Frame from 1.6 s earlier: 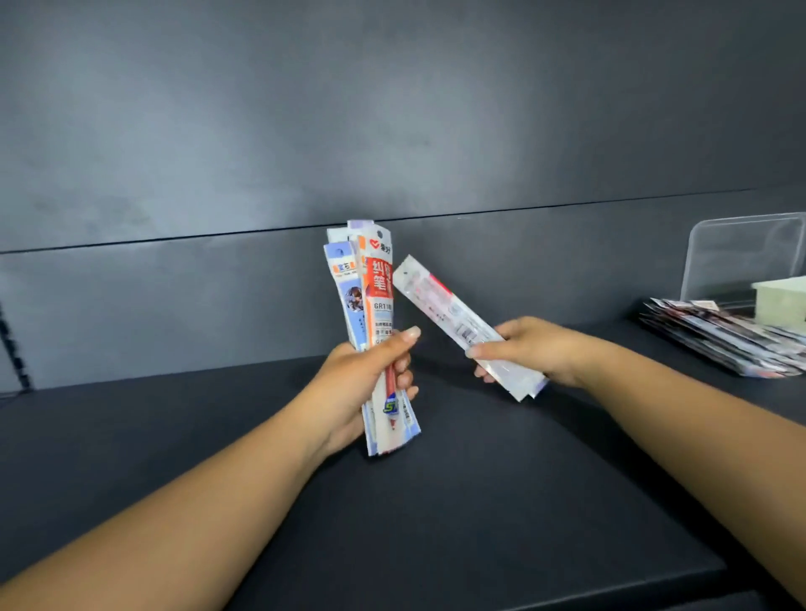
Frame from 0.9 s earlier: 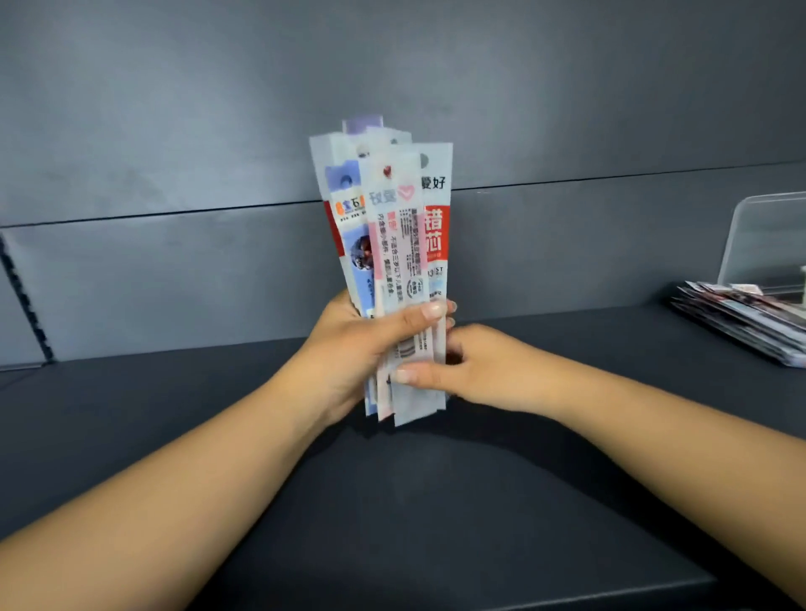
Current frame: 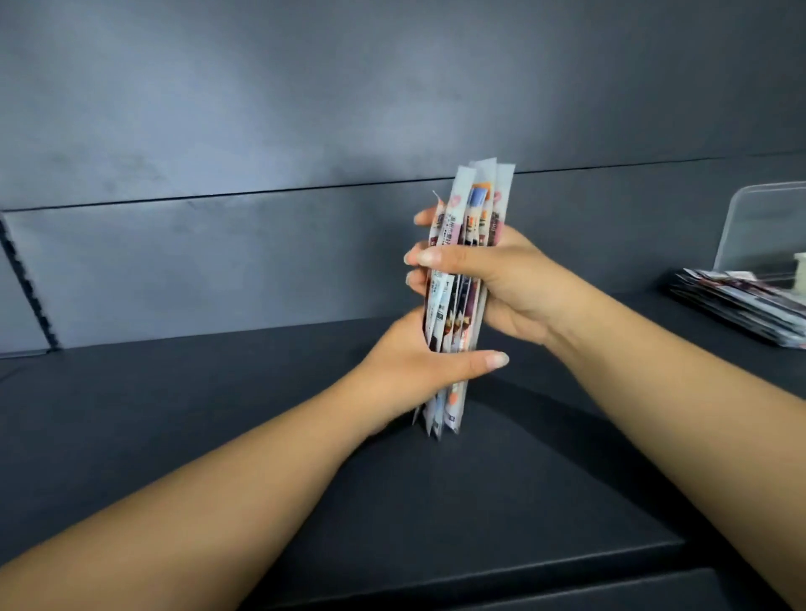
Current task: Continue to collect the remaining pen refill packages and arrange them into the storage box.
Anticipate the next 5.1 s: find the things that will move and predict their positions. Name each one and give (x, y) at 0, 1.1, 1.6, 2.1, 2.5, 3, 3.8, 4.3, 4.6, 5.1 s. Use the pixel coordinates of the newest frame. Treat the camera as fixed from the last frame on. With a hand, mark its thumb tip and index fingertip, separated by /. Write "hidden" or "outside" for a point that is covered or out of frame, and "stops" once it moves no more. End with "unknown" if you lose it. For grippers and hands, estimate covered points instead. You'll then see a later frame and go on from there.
bundle of pen refill packages: (458, 300) outside outside (721, 280) (736, 302) (762, 314) (788, 318) outside outside outside
pile of assorted pen refill packages: (749, 305) (749, 305) (749, 305) (730, 319) (714, 324) (732, 316) hidden hidden hidden hidden
left hand: (507, 349)/(493, 304) outside outside (750, 269)/(741, 277) (752, 267)/(755, 293) (767, 257)/(797, 293) (788, 270)/(781, 296) outside outside outside
right hand: (409, 257)/(411, 221) outside outside (802, 261)/(753, 295) (767, 281)/(756, 291) (796, 255)/(763, 281) (791, 269)/(750, 297) outside outside outside

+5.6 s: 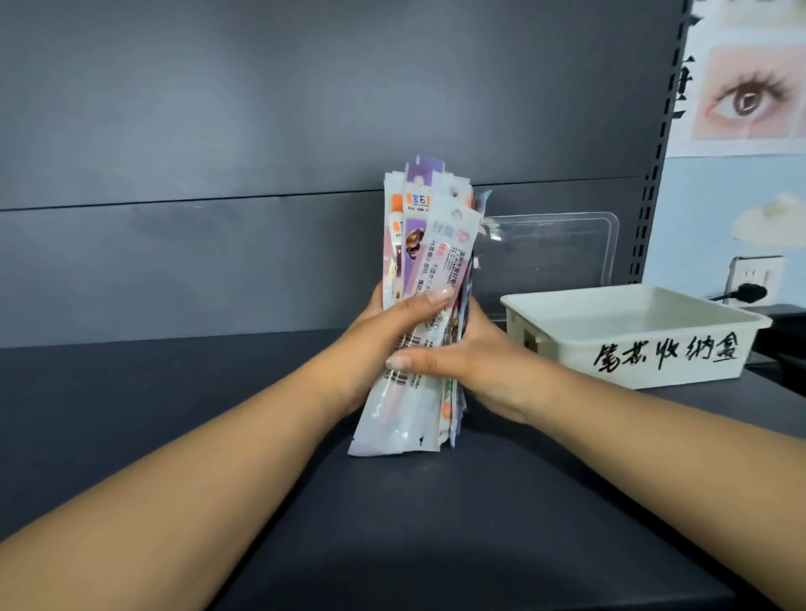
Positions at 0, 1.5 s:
bundle of pen refill packages: (422, 309) (483, 249)
left hand: (452, 298)/(450, 272) (444, 225)/(488, 217)
right hand: (385, 373)/(397, 284) (440, 298)/(438, 245)

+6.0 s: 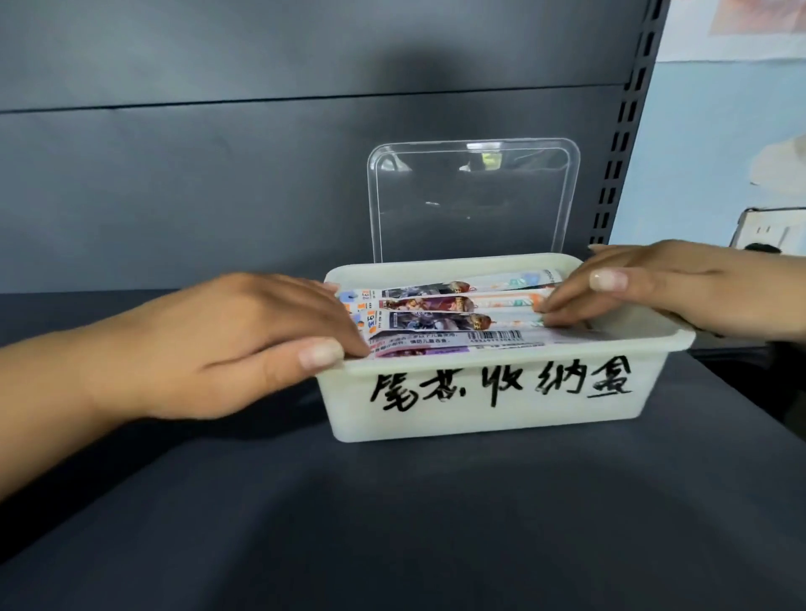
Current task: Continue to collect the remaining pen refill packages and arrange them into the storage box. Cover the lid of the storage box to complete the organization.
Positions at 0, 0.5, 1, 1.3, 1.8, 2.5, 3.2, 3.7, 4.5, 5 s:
white labeled storage box: hidden (479, 349) (479, 349) (479, 349) (479, 349) (479, 349) (479, 349) (476, 351) (467, 341) (466, 338)
clear plastic lid: (471, 205) (471, 205) (471, 205) (471, 205) (464, 206) (535, 208) (494, 301) (483, 299) (472, 296) (469, 294)

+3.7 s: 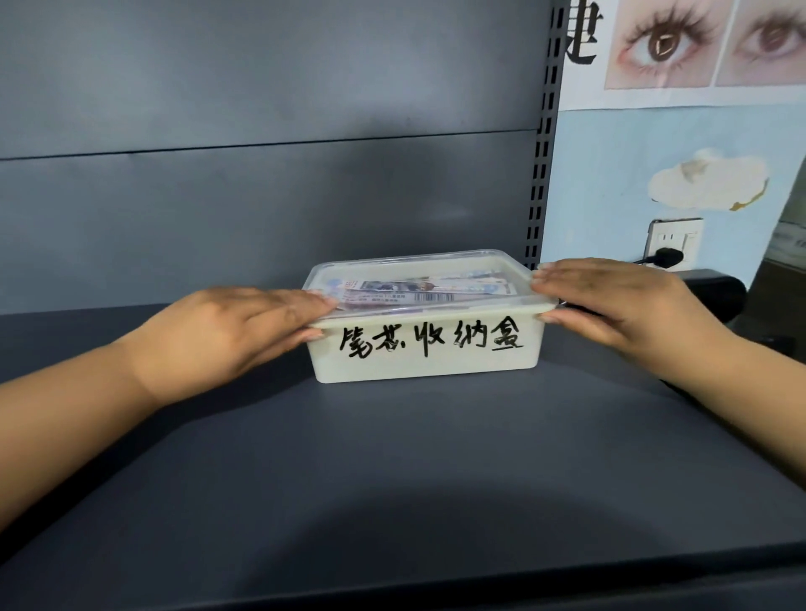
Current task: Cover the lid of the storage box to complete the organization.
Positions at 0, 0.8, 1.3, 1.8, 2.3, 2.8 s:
left hand: (321, 328)/(333, 295) (330, 326)/(329, 298) (321, 316)/(327, 295) (342, 255)/(349, 281) (339, 246)/(359, 274) (344, 295)/(357, 275)
right hand: (538, 305)/(529, 283) (523, 308)/(527, 288) (519, 310)/(516, 285) (480, 249)/(475, 268) (477, 239)/(473, 267) (482, 262)/(462, 269)

